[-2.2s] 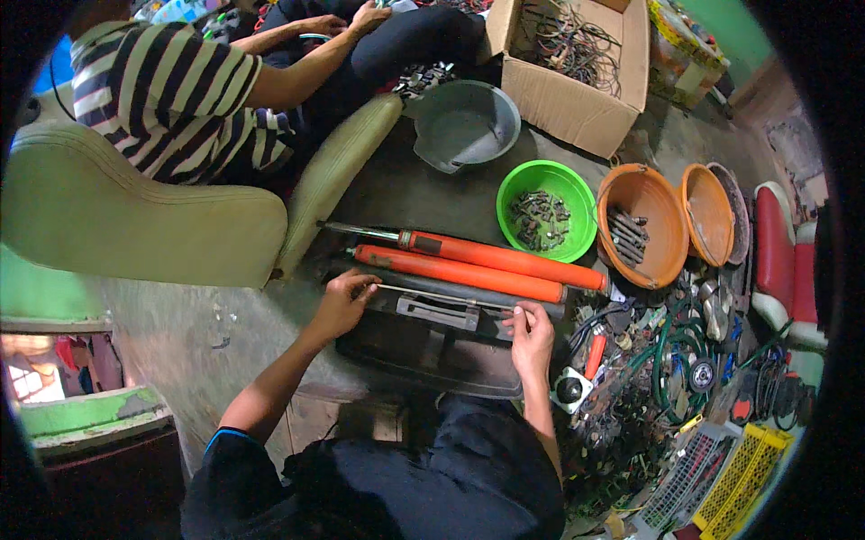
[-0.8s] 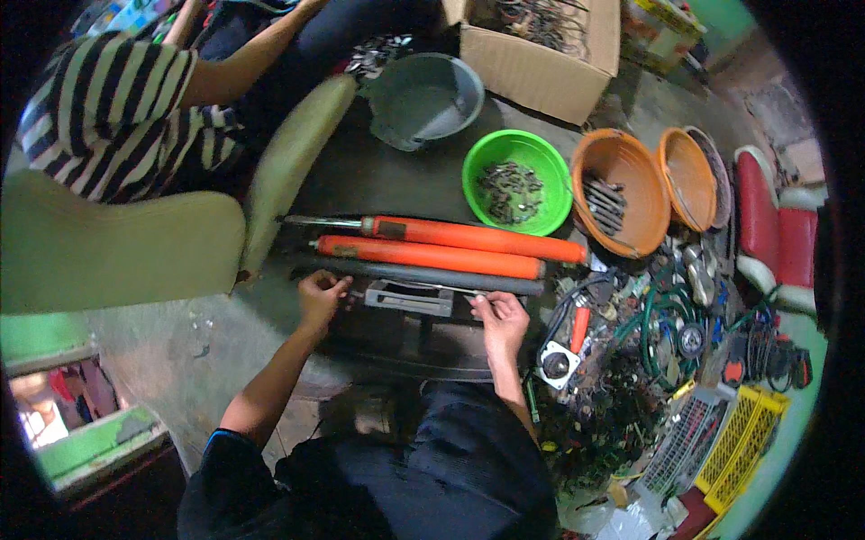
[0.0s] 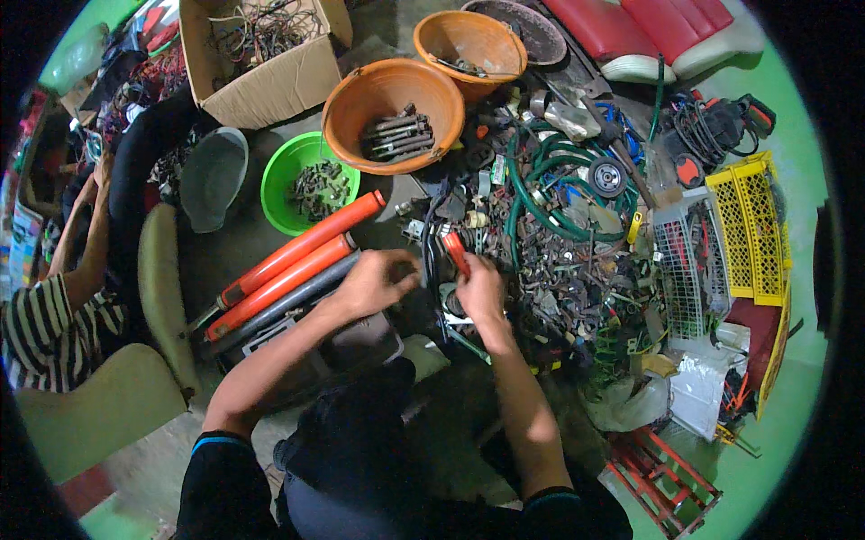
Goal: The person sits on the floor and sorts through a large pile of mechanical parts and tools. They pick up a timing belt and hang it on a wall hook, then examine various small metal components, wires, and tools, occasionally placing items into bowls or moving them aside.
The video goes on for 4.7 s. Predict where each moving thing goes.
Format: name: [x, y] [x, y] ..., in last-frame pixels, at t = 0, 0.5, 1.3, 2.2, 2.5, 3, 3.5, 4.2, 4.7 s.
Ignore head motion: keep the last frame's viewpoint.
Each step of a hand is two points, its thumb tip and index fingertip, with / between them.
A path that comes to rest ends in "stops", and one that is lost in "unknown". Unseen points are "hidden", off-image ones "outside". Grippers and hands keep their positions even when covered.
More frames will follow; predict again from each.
brass torch tool with orange handle: [451, 242] [485, 218] [516, 255] [524, 259] [486, 261] [436, 301] [364, 315] [319, 360] [332, 361]
left hand: [414, 278]/[412, 269] [442, 258]/[444, 245] [484, 261]/[481, 246] [431, 225]/[435, 206] [383, 255]/[383, 221] [362, 312]/[360, 285] [310, 339]/[300, 318] [294, 386]/[288, 377] [297, 383]/[295, 378]
right hand: [464, 273]/[466, 263] [475, 252]/[494, 235] [523, 292]/[540, 285] [561, 294]/[584, 267] [539, 295]/[559, 259] [515, 316]/[527, 292] [466, 311]/[470, 299] [384, 345]/[374, 326] [392, 343]/[391, 324]

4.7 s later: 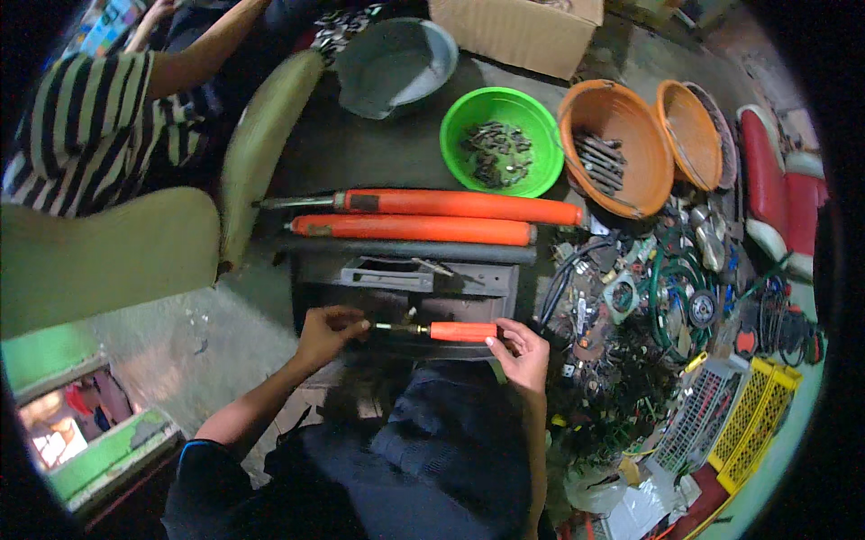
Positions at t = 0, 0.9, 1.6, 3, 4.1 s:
brass torch tool with orange handle: [430, 329] [585, 316] [673, 447] hidden hidden
left hand: [366, 325]/[362, 316] [504, 244]/[508, 231] [692, 414]/[696, 405] [660, 334]/[662, 334] [615, 350]/[618, 343]
right hand: [490, 341]/[497, 322] [610, 380]/[635, 365] [654, 470]/[664, 467] [641, 387]/[656, 375] [639, 350]/[653, 354]

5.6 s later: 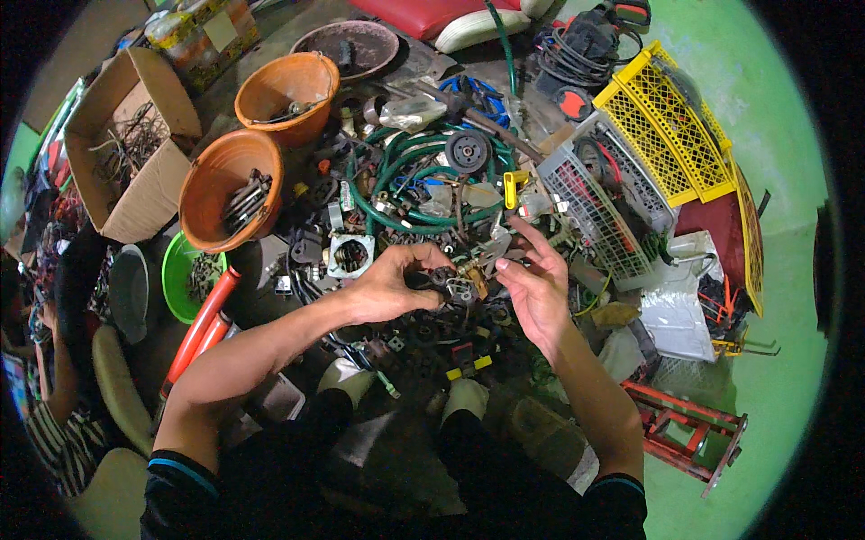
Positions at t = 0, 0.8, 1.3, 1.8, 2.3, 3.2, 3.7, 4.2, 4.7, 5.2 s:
handful of small metal parts with a yellow piece: [464, 282] [447, 288] [475, 273] [456, 297] [460, 301] [452, 289] [467, 283] [463, 287] [465, 290] [447, 292]
left hand: [438, 303]/[451, 278] [422, 310]/[438, 275] [443, 289]/[456, 239] [438, 319]/[424, 295] [430, 319]/[440, 281] [418, 266]/[426, 258] [418, 267]/[429, 232] [421, 286]/[418, 280] [439, 288]/[445, 265] [436, 305]/[438, 271]
right hand: [501, 264]/[510, 220] [465, 313]/[460, 262] [496, 285]/[500, 247] [471, 319]/[486, 288] [494, 304]/[511, 287] [475, 307]/[483, 270] [489, 300]/[496, 265] [488, 302]/[493, 271] [484, 302]/[489, 279] [479, 286]/[469, 270]

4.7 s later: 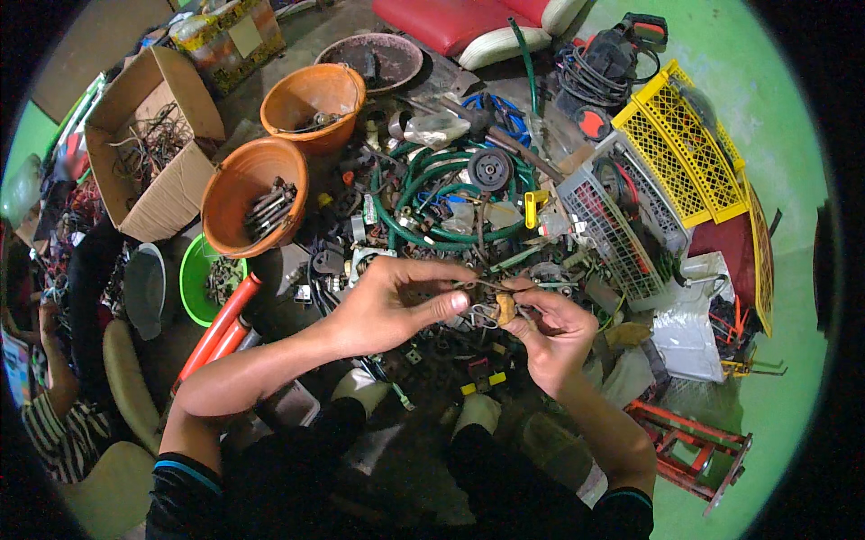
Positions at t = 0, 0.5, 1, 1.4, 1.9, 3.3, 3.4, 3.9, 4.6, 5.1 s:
handful of small metal parts with a yellow piece: [489, 308] [471, 309] [463, 302] [461, 291] [442, 277] [461, 299] [465, 307] [466, 295] [511, 287] [479, 304]
left hand: [465, 305]/[471, 283] [461, 322]/[465, 289] [451, 317]/[449, 285] [446, 305]/[439, 272] [422, 278]/[429, 255] [441, 293]/[450, 282] [447, 300]/[453, 287] [445, 283]/[453, 279] [422, 271]/[436, 264] [454, 290]/[464, 280]
right hand: [506, 321]/[512, 298] [503, 305]/[493, 289] [525, 278]/[522, 272] [488, 321]/[491, 280] [534, 281]/[530, 276] [489, 306]/[489, 271] [489, 310]/[485, 293] [488, 304]/[487, 271] [515, 306]/[521, 262] [497, 312]/[485, 277]

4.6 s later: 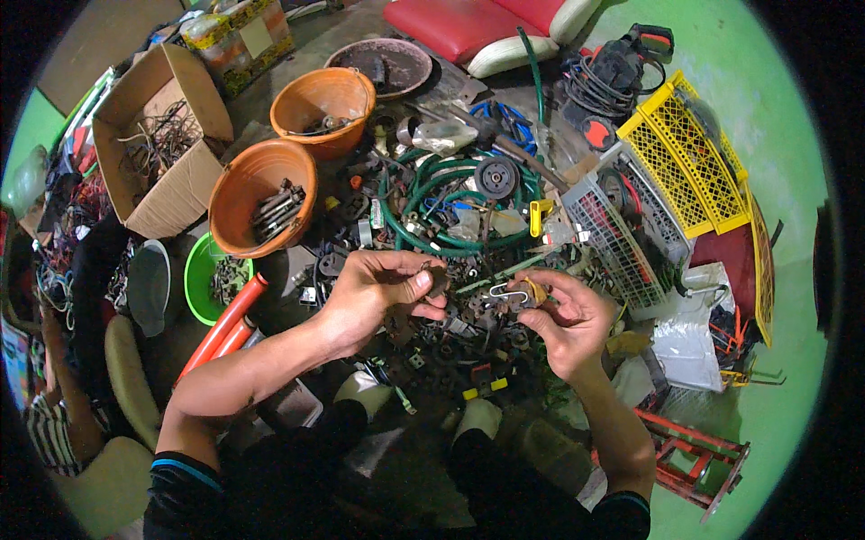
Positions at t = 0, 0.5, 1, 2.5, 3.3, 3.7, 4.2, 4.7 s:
handful of small metal parts with a yellow piece: [518, 294] [485, 311] [505, 306] [477, 323] [529, 325] [559, 313] [576, 324] [452, 276]
left hand: [432, 277]/[445, 271] [462, 296]/[471, 286] [457, 318]/[464, 292] [457, 313]/[464, 307] [484, 286]/[483, 278] [598, 225]/[591, 220] [559, 257]/[553, 265] [426, 275]/[428, 259]
right hand: [520, 313]/[528, 271] [503, 318]/[492, 284] [528, 309]/[517, 287] [487, 331]/[485, 308] [508, 328]/[507, 311] [563, 329]/[564, 318] [565, 326]/[568, 315] [436, 286]/[447, 267]

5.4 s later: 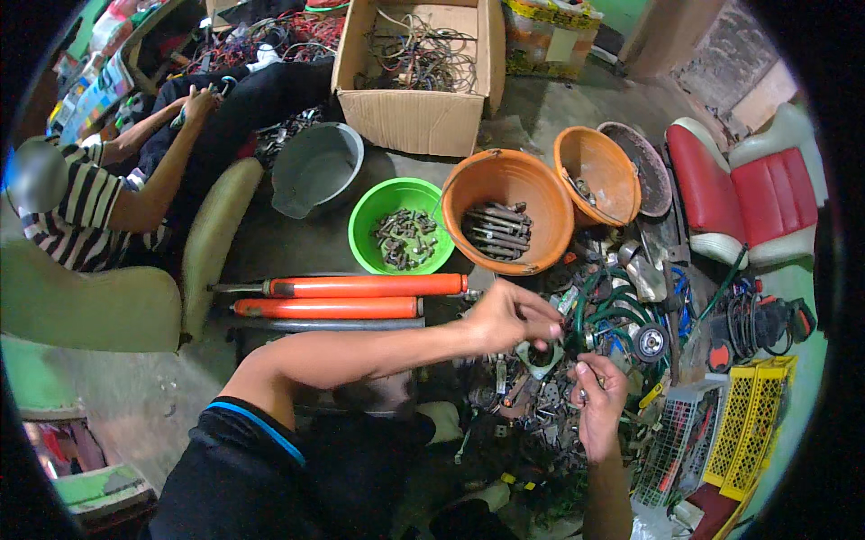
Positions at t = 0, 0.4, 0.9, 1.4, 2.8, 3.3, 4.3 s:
handful of small metal parts with a yellow piece: [587, 383] [589, 406] [590, 416] [620, 434] [638, 449] [639, 451] [642, 460]
small gray metal piece: [557, 331] [526, 268] hidden hidden hidden hidden hidden
left hand: [555, 332]/[557, 321] [515, 254]/[529, 250] [533, 218]/[524, 216] [610, 437]/[622, 419] [626, 446]/[635, 435] [629, 440]/[635, 424] [638, 419]/[639, 434]
right hand: [581, 366]/[581, 361] [594, 380]/[587, 393] [590, 404]/[587, 396] [606, 451]/[632, 420] [637, 466]/[651, 434] [634, 454]/[636, 449] [640, 455]/[647, 449]

